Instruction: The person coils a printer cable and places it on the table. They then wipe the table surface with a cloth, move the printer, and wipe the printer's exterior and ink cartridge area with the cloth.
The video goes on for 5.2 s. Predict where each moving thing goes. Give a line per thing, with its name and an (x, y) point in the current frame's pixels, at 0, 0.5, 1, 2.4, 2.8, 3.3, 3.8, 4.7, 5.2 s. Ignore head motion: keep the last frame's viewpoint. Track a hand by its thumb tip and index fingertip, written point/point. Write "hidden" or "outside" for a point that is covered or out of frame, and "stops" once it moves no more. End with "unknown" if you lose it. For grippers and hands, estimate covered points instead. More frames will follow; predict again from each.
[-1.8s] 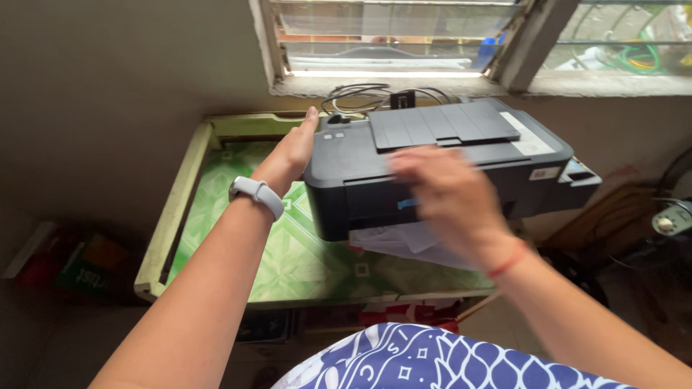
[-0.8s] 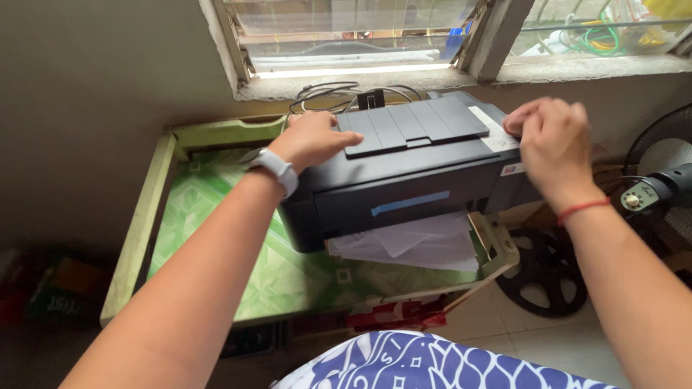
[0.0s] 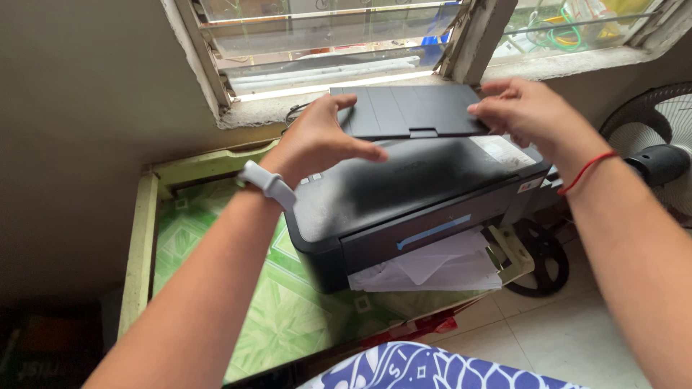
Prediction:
black plastic paper support tray: (409, 111) (384, 60) (370, 59) (388, 83) (391, 77) (380, 28) (412, 64) (395, 47) (402, 76)
pink cloth rag: (510, 131) (499, 45) hidden (459, 81) (460, 73) (443, 76) (452, 72) hidden hidden
left hand: (378, 153)/(351, 94) (315, 68)/(308, 58) (291, 86)/(281, 104) (321, 99)/(318, 95) (322, 94)/(318, 94) (354, 42)/(350, 49) (370, 63)/(371, 74) (327, 85)/(321, 78) (338, 121)/(336, 105)
right hand: (477, 110)/(481, 106) outside/(488, 21) (436, 94)/(433, 87) (430, 69)/(427, 65) (433, 55)/(433, 55) (423, 37)/(428, 52) (409, 62)/(411, 68) outside (379, 26)/(368, 5)

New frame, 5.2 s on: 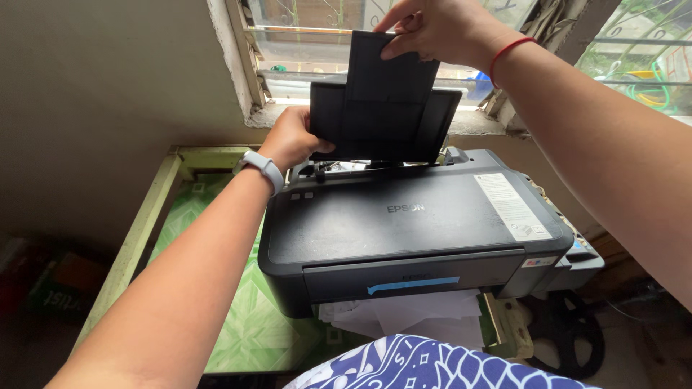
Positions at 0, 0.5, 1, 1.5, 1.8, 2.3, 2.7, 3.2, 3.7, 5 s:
black plastic paper support tray: (383, 121) (373, 113) (364, 106) (380, 124) (382, 129) (381, 131) (381, 127) (364, 85) (337, 81) (383, 117)
pink cloth rag: hidden hidden (471, 97) (460, 105) (460, 105) (458, 106) (459, 102) (459, 107) (494, 112) (460, 139)
left hand: (336, 145)/(339, 129) (329, 97)/(361, 116) (308, 112)/(304, 114) (325, 144)/(320, 134) (328, 155)/(327, 143) (326, 157)/(324, 144) (326, 148)/(324, 139) (299, 87)/(310, 88) (324, 64)/(313, 37) (323, 110)/(314, 99)

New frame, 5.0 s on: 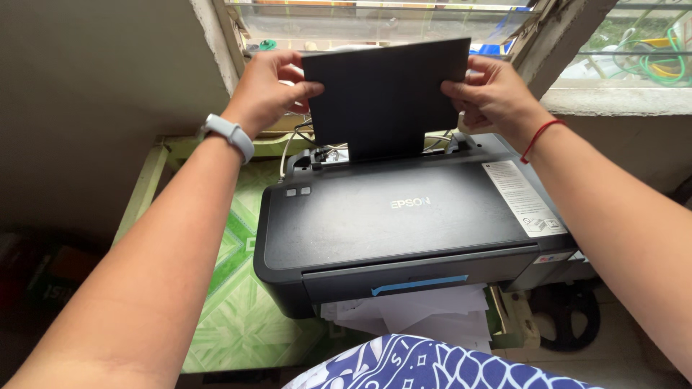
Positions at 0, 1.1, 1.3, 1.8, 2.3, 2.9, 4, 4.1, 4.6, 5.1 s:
black plastic paper support tray: (385, 92) (384, 109) (386, 108) (383, 112) (386, 114) stops
pink cloth rag: (467, 115) (472, 131) (472, 132) (464, 136) (512, 123) (362, 168) (408, 168) (474, 175) (502, 154) (454, 151)
left hand: (320, 85)/(311, 74) (325, 106)/(331, 71) (324, 103)/(324, 57) (320, 112)/(324, 74) (316, 115)/(308, 97) (303, 155)/(311, 146) (322, 197)/(314, 167) (344, 212)/(335, 177) (417, 239)/(386, 192) (487, 218)/(434, 177)
right hand: (444, 85)/(449, 82) (437, 104)/(440, 102) (440, 105)/(441, 101) (437, 110)/(440, 110) (492, 81)/(498, 101) (378, 183)/(373, 179) (397, 177)/(409, 186) (454, 179)/(462, 182) (492, 162)/(493, 164) (466, 166)/(453, 159)

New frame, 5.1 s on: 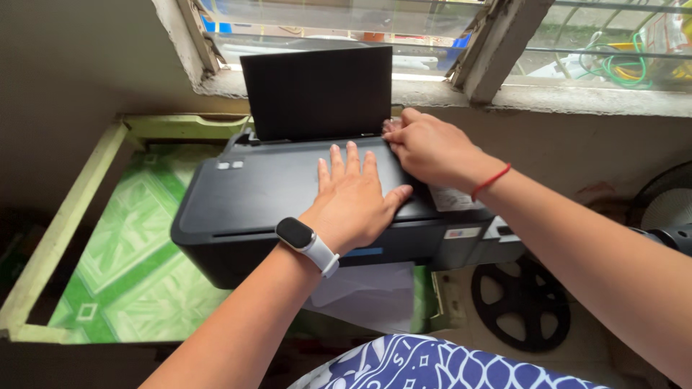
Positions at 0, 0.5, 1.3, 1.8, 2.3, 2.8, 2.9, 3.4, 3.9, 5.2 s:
pink cloth rag: (391, 129) (460, 139) (493, 177) (486, 151) (565, 174) (586, 117) (597, 102) (481, 166) (539, 225) (541, 203)
left hand: (407, 189)/(365, 151) (410, 185)/(370, 151) (415, 181)/(374, 149) (415, 182)/(374, 150) (479, 141)/(463, 133) (589, 87)/(578, 76) (572, 87)/(550, 74) (473, 150)/(447, 142) (488, 136)/(473, 132) (486, 137)/(470, 134)
right hand: (401, 143)/(392, 138) (459, 146)/(450, 148) (511, 199)/(501, 185) (485, 175)/(483, 173) (595, 155)/(555, 150) (592, 114)/(581, 85) (602, 98)/(590, 84) (492, 172)/(486, 170) (545, 228)/(544, 218) (559, 199)/(550, 197)

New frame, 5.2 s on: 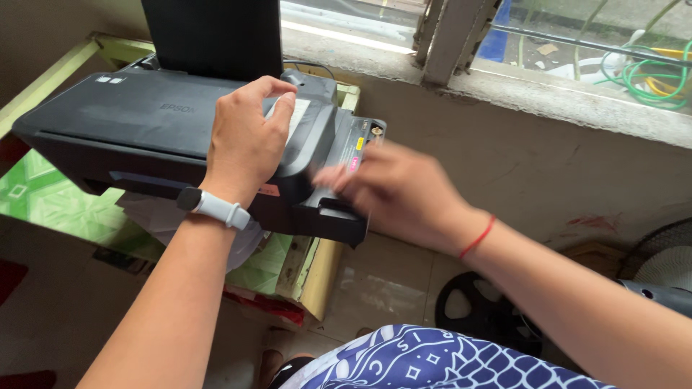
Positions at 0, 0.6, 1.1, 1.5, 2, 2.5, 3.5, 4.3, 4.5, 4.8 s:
pink cloth rag: (337, 182) (384, 201) (395, 119) (377, 115) (377, 117) (386, 124) (408, 136) (415, 140) hidden hidden
left hand: (290, 92)/(292, 90) (296, 97)/(295, 98) (294, 97)/(291, 99) (296, 98)/(293, 100) (326, 106)/(318, 99) (325, 108)/(316, 101) (324, 104)/(315, 100) stops
right hand: (363, 184)/(349, 178) (401, 194)/(376, 183) (403, 116)/(392, 124) (386, 133)/(375, 121) (388, 138)/(379, 130) (389, 134)/(379, 134) (385, 125)/(393, 135) (373, 127)/(379, 127) (376, 125)/(385, 125) (374, 127)/(382, 120)

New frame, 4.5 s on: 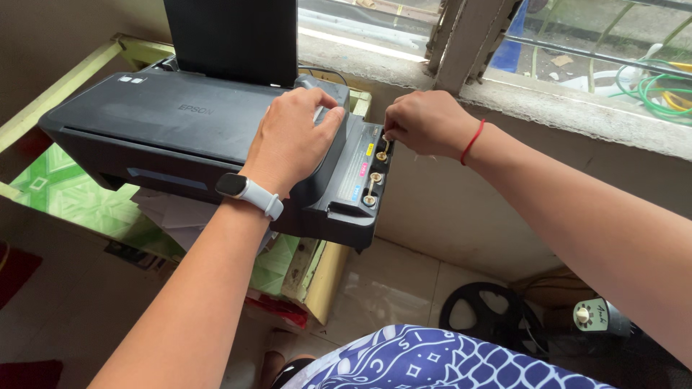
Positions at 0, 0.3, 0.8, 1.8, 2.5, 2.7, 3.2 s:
pink cloth rag: hidden hidden hidden hidden hidden (436, 146) (456, 122)
linked yellow and black ink tank plugs: (385, 147) (384, 147) (386, 147) (382, 153) (388, 141) (404, 119) (433, 83)
left hand: (340, 109)/(330, 107) (339, 109)/(329, 107) (341, 111)/(330, 110) (343, 112)/(332, 111) (345, 116)/(333, 116) (342, 111)/(337, 105) (422, 114)/(405, 93)
right hand: (390, 134)/(398, 134) (388, 136)/(395, 130) (393, 126)/(398, 121) (382, 155)/(394, 149) (392, 131)/(398, 130) (417, 104)/(410, 114) (457, 69)/(444, 85)

